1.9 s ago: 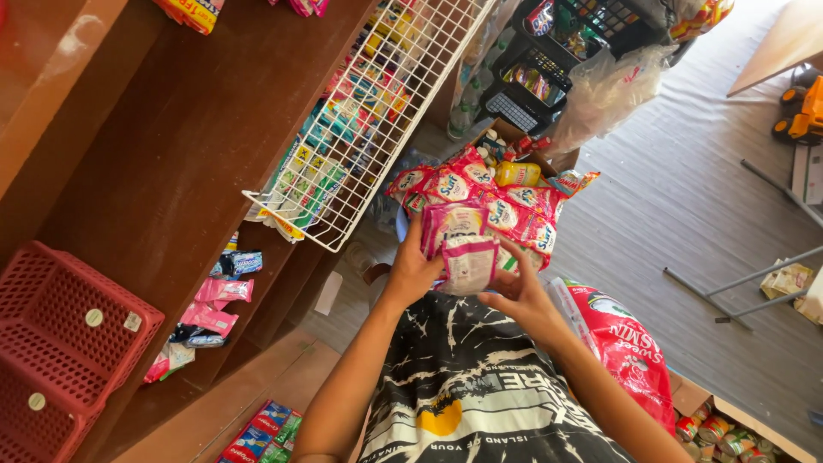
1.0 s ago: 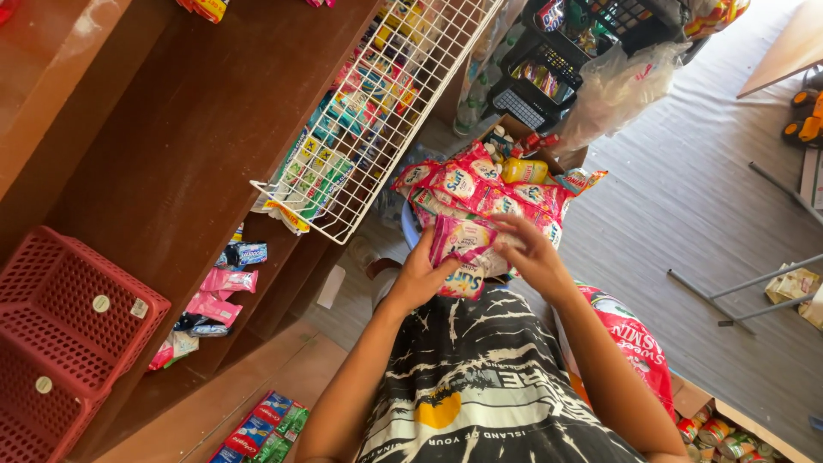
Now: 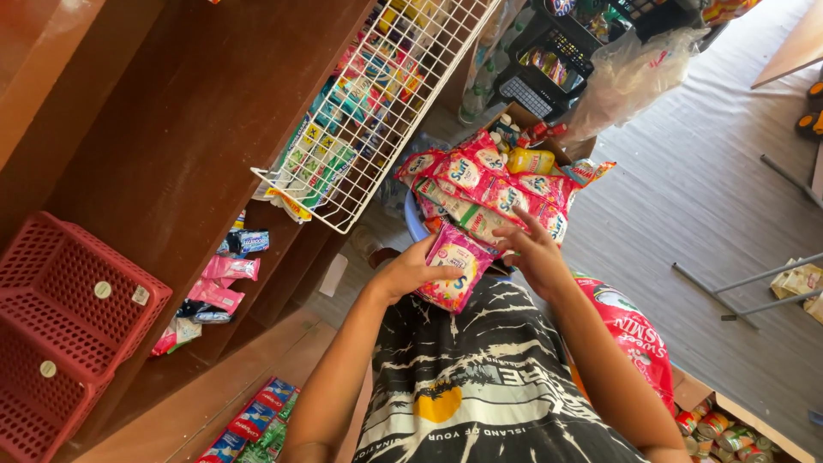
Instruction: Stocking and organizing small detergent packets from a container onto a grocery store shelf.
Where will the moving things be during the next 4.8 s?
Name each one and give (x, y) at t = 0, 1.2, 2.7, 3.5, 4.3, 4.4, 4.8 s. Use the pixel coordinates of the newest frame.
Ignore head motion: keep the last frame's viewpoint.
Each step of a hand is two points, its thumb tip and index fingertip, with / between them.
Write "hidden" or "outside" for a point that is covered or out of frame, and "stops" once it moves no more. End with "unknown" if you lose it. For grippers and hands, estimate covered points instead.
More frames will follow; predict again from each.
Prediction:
magenta Surf detergent sachet strip: (455, 269) (458, 264) (452, 260) (463, 251) (453, 266) (448, 272) (440, 267)
left hand: (459, 271)/(465, 240) (459, 279)/(455, 240) (436, 251)/(437, 210) (476, 268)/(455, 264) (459, 273)/(436, 239) (456, 276)/(438, 247) (419, 241)/(428, 243)
right hand: (512, 230)/(513, 210) (491, 238)/(476, 223) (492, 249)/(491, 230) (482, 263)/(471, 234) (461, 271)/(456, 246) (463, 266)/(454, 248) (442, 284)/(438, 263)

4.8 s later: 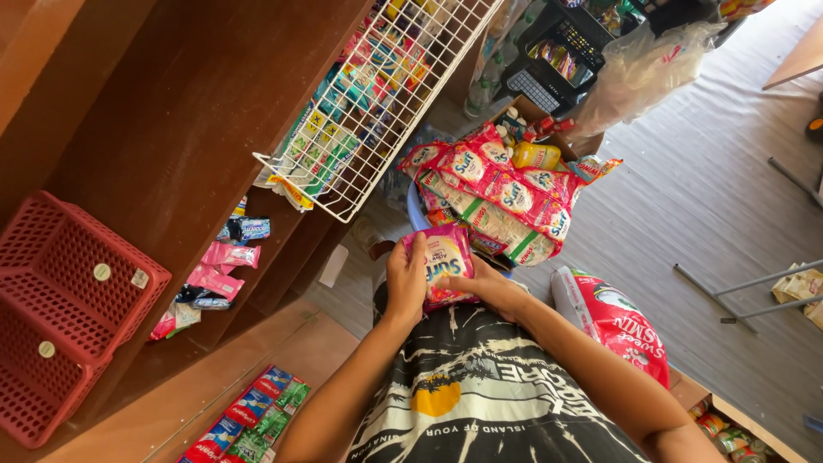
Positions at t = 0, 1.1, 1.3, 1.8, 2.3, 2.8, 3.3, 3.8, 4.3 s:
magenta Surf detergent sachet strip: (441, 264) (460, 265) (460, 253) (482, 236) (480, 236) (490, 238) (490, 240) (494, 211) (481, 244)
left hand: (420, 237)/(429, 240) (455, 255)/(454, 236) (447, 243)/(447, 228) (434, 232)/(446, 216) (449, 244)/(433, 219) (480, 258)/(471, 241) (473, 241)/(472, 219) (480, 276)/(423, 179) (493, 283)/(465, 191)
right hand: (442, 280)/(439, 259) (467, 273)/(463, 221) (483, 246)/(483, 217) (490, 248)/(503, 216) (482, 255)/(512, 216) (496, 277)/(497, 235) (493, 280)/(484, 236) (544, 229)/(495, 198) (529, 250)/(473, 217)

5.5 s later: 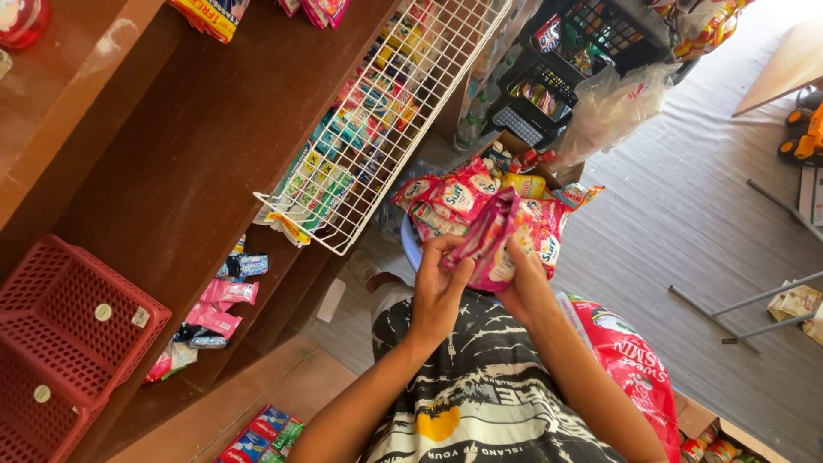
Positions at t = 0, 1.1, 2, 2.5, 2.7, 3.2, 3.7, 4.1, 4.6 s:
magenta Surf detergent sachet strip: (489, 240) (440, 251) (439, 237) (424, 186) (405, 135) outside outside outside outside
left hand: (469, 259)/(464, 238) (443, 249)/(434, 225) (441, 241)/(416, 222) (436, 209)/(385, 178) (413, 151)/(366, 124) outside (390, 27)/outside (379, 36)/(401, 12) (410, 122)/(416, 95)
right hand: (512, 238)/(494, 229) (475, 266)/(481, 239) (470, 244)/(460, 231) (455, 186)/(462, 152) (445, 144)/(435, 114) (404, 6)/(399, 7) (398, 43)/(418, 6) (401, 37)/(418, 7) (435, 119)/(435, 100)

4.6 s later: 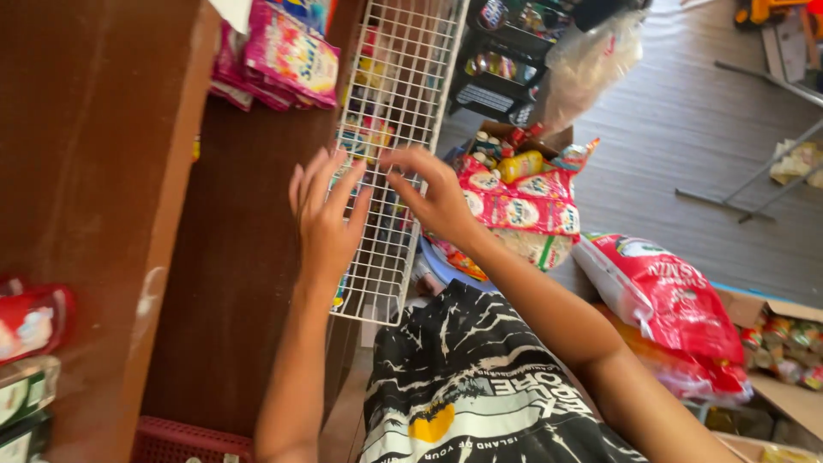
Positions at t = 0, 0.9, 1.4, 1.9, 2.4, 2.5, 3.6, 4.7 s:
red Surf detergent sachet strip: (514, 211) (514, 211) (514, 211) (514, 211) (514, 211) (514, 211) (514, 211) (530, 200)
left hand: (366, 189)/(361, 164) (494, 280)/(489, 271) (544, 283)/(534, 271) (559, 277)/(546, 267) (556, 273)/(545, 263) (553, 271)/(541, 262) (529, 276)/(515, 268) (542, 256)/(531, 250)
right hand: (389, 179)/(382, 161) (524, 242)/(520, 237) (521, 199)/(521, 190) (518, 188)/(517, 184) (520, 183)/(522, 178) (519, 184)/(520, 178) (531, 174)/(534, 160) (546, 195)/(544, 195)

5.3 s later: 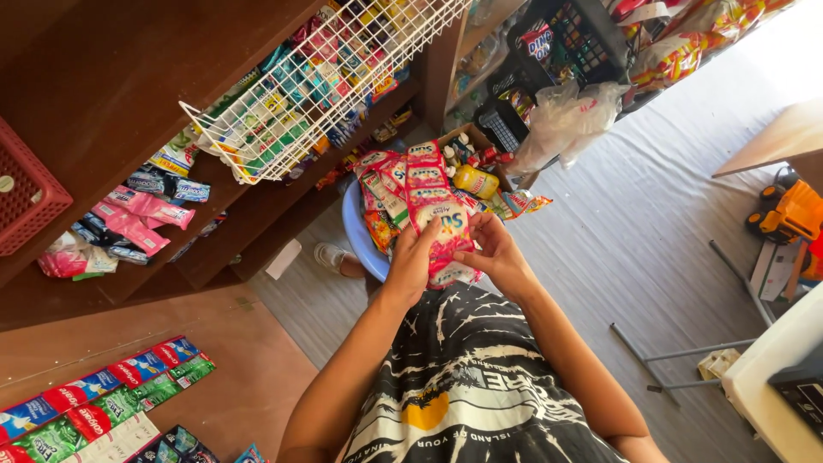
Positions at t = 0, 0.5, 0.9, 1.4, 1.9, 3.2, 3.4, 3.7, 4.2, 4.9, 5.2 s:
red Surf detergent sachet strip: (435, 212) (430, 237) (441, 237) (449, 236) (440, 225) (447, 235) (435, 232) (416, 231) (419, 239) (449, 260) (449, 252)
left hand: (435, 220)/(449, 213) (418, 215)/(424, 200) (437, 224)/(446, 215) (442, 226)/(452, 204) (442, 239)/(448, 222) (477, 271)/(458, 223) (463, 265)/(455, 233) (409, 218)/(407, 206) (408, 220)/(405, 202) (433, 259)/(439, 252) (434, 245)/(422, 212)
right hand: (457, 258)/(463, 228) (458, 287)/(450, 252) (472, 283)/(468, 259) (470, 292)/(464, 275) (464, 274)/(462, 263) (458, 225)/(451, 213) (454, 240)/(456, 203) (445, 276)/(444, 262) (455, 285)/(450, 266) (483, 262)/(469, 258) (470, 272)/(461, 266)

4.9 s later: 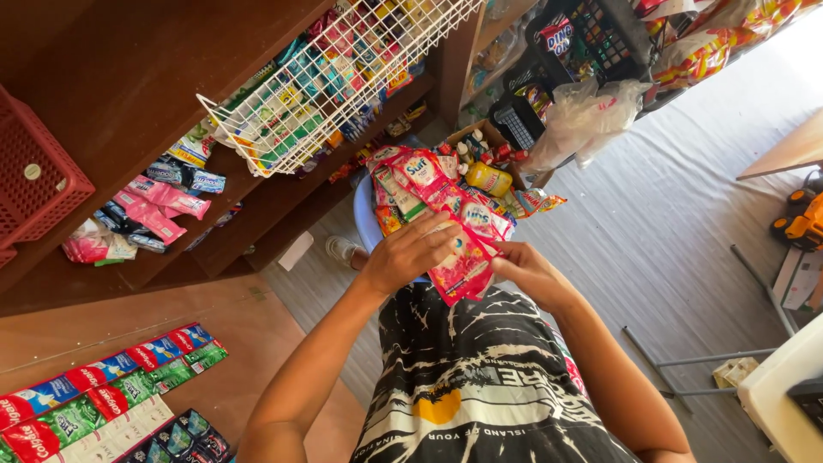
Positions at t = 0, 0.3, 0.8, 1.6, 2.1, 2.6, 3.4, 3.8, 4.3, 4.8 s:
red Surf detergent sachet strip: (458, 255) (459, 247) (444, 242) (454, 250) (451, 248) (450, 244) (418, 216) (420, 218) (418, 224) (448, 271)
left hand: (442, 253)/(448, 246) (444, 239)/(432, 206) (425, 221)/(436, 205) (421, 226)/(445, 216) (408, 227)/(416, 222) (409, 217)/(428, 214) (406, 197)/(397, 179) (420, 203)/(383, 170) (407, 196)/(402, 184) (430, 274)/(455, 266)
right hand: (492, 258)/(479, 254) (479, 267)/(470, 261) (462, 278)/(462, 257) (454, 256)/(461, 231) (452, 250)/(468, 222) (450, 254)/(476, 218) (449, 270)/(444, 229) (448, 274)/(434, 251) (441, 280)/(431, 259) (464, 269)/(452, 253)

